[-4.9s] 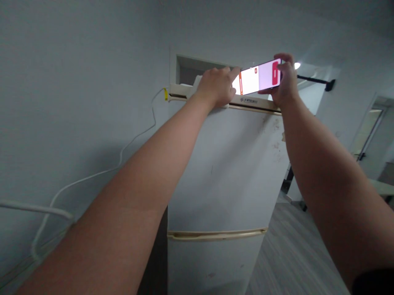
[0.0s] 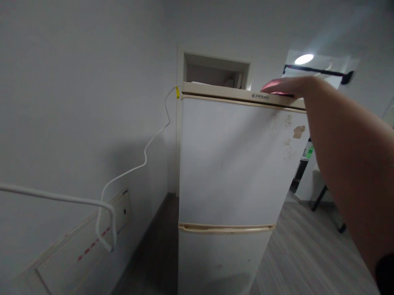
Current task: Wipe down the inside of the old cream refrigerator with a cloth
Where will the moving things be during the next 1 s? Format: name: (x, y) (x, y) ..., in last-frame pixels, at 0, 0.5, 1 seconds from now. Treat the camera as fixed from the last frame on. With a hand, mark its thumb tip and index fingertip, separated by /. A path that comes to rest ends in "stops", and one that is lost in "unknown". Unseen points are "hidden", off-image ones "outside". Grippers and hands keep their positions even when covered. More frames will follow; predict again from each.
right hand: (274, 78)/(271, 99) (269, 83)/(265, 94) (276, 76)/(281, 82)

